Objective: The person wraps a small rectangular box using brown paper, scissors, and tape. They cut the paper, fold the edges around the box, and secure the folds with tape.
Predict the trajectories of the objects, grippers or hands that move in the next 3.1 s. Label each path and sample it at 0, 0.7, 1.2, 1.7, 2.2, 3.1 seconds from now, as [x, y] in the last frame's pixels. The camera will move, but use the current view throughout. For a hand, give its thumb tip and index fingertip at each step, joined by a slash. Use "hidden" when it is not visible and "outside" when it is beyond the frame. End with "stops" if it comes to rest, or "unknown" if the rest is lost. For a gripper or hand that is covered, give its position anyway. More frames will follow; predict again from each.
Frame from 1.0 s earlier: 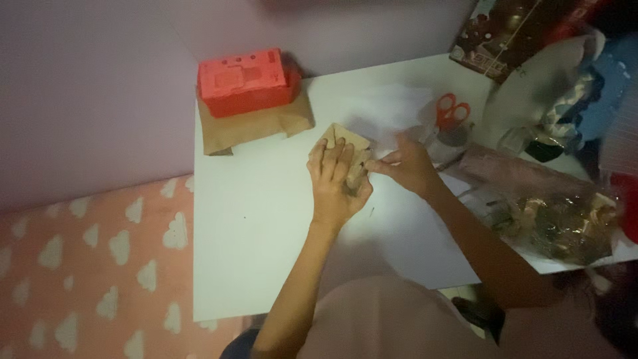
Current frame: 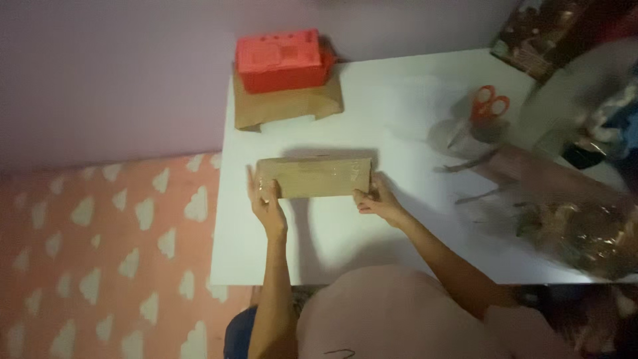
small box wrapped in brown paper: [315, 177] [342, 163] [370, 147] [364, 152] [365, 144] [372, 135]
left hand: [273, 181]/[258, 168] [304, 197]/[303, 190] [350, 192]/[348, 183] [347, 143]/[335, 134] [337, 140]/[337, 156] [368, 138]/[364, 138]
right hand: [356, 194]/[365, 177] [379, 153]/[385, 144] [370, 165]/[394, 120] [380, 152]/[411, 121] [382, 151]/[412, 114] [391, 145]/[410, 122]

